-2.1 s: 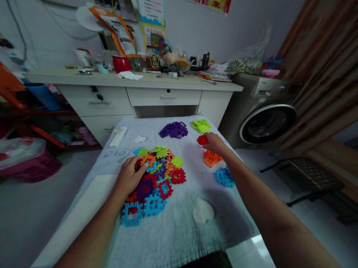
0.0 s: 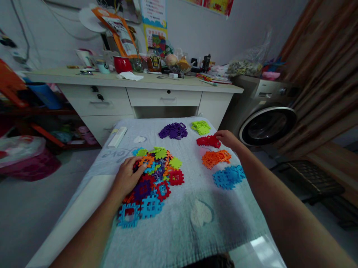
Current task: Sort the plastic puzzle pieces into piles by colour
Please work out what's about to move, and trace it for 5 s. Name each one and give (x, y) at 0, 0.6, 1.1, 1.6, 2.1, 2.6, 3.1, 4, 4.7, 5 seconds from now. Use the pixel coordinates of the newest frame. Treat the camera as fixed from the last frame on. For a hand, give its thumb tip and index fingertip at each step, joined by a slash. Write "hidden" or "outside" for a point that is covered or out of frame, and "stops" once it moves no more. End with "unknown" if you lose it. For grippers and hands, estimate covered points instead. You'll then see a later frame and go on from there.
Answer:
right hand: (218, 137)/(213, 138) (217, 143)/(216, 137) (213, 146)/(215, 140) (215, 144)/(216, 137) (226, 154)/(220, 150) (226, 155)/(221, 153) (223, 160)/(218, 151) (229, 158)/(224, 150) (224, 157)/(218, 153) (219, 153)/(213, 148)

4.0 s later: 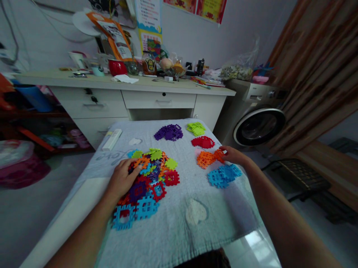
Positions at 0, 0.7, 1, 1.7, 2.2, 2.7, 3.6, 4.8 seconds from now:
red square puzzle piece: (172, 178) (172, 178) (172, 178) (172, 178) (171, 178) (172, 175) (202, 139) (205, 141)
right hand: (223, 158)/(218, 150) (219, 157)/(212, 153) (213, 153)/(208, 149) (178, 168)/(174, 166) (170, 186)/(168, 169) (169, 182)/(169, 170) (199, 144)/(199, 138) (209, 139)/(209, 136)

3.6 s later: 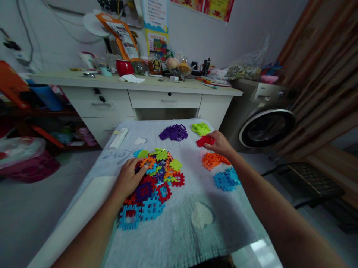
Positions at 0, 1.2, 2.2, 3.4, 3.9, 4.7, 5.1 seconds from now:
lime green puzzle piece: (176, 165) (176, 165) (183, 157) (198, 126) stops
orange open-frame puzzle piece: hidden hidden (171, 159) (171, 159) (171, 159) (172, 160) (183, 153)
right hand: (205, 145)/(205, 139) (215, 140)/(215, 137) (182, 161)/(181, 153) (202, 129)/(201, 127) (193, 133)/(192, 129) (176, 158)/(170, 153) (188, 153)/(182, 147)

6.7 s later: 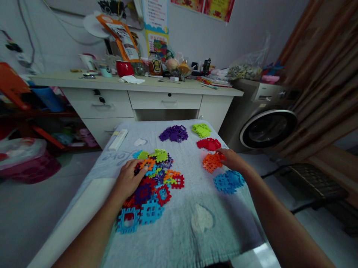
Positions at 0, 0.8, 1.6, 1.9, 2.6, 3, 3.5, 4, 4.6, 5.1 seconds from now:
lime green solid puzzle piece: (161, 156) (161, 156) (161, 156) (161, 156) (161, 156) (161, 156) (161, 156) (171, 153) (200, 126) (199, 127)
right hand: (221, 160)/(214, 152) (224, 155)/(219, 150) (219, 146)/(214, 139) (220, 147)/(218, 140) (216, 145)/(214, 140) (181, 166)/(178, 158) (164, 162)/(163, 153) (173, 157)/(172, 150) (201, 130)/(204, 126) (202, 129)/(205, 127)

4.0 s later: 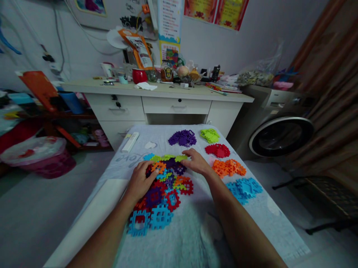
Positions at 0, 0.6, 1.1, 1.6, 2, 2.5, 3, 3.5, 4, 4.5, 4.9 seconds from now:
lime green solid puzzle piece: (181, 158) (209, 132) (207, 132) (209, 133) (209, 133) (209, 133) (209, 133) (209, 133) hidden hidden hidden
lime green open-frame puzzle piece: (168, 157) (168, 157) (168, 157) (168, 157) (168, 157) (179, 153) (181, 153) (190, 145) (209, 131) stops
right hand: (182, 162)/(181, 154) (210, 135)/(213, 132) (211, 134)/(214, 132) (183, 147)/(182, 144) (175, 158)/(172, 157) (185, 154)/(182, 153) (183, 158)/(181, 152) (191, 149)/(192, 143) (212, 131)/(214, 130) (211, 130)/(213, 128) (181, 148)/(180, 147)

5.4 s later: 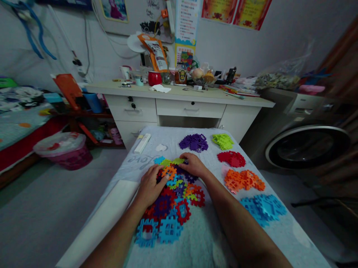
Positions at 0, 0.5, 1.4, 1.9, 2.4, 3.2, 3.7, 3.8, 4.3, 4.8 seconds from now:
lime green toothed puzzle piece: (178, 162) (187, 160) (222, 137) stops
purple puzzle piece: (183, 170) (183, 170) (183, 170) (183, 170) (182, 167) (189, 162) (191, 161) (191, 162) (192, 158) (195, 140)
right hand: (180, 166)/(179, 160) (193, 164)/(187, 158) (225, 137)/(227, 136) (221, 137)/(223, 135) (183, 173)/(182, 159) (191, 157)/(189, 159) (192, 166)/(193, 156) (192, 167)/(193, 157) (193, 162)/(193, 157) (195, 145)/(193, 142)

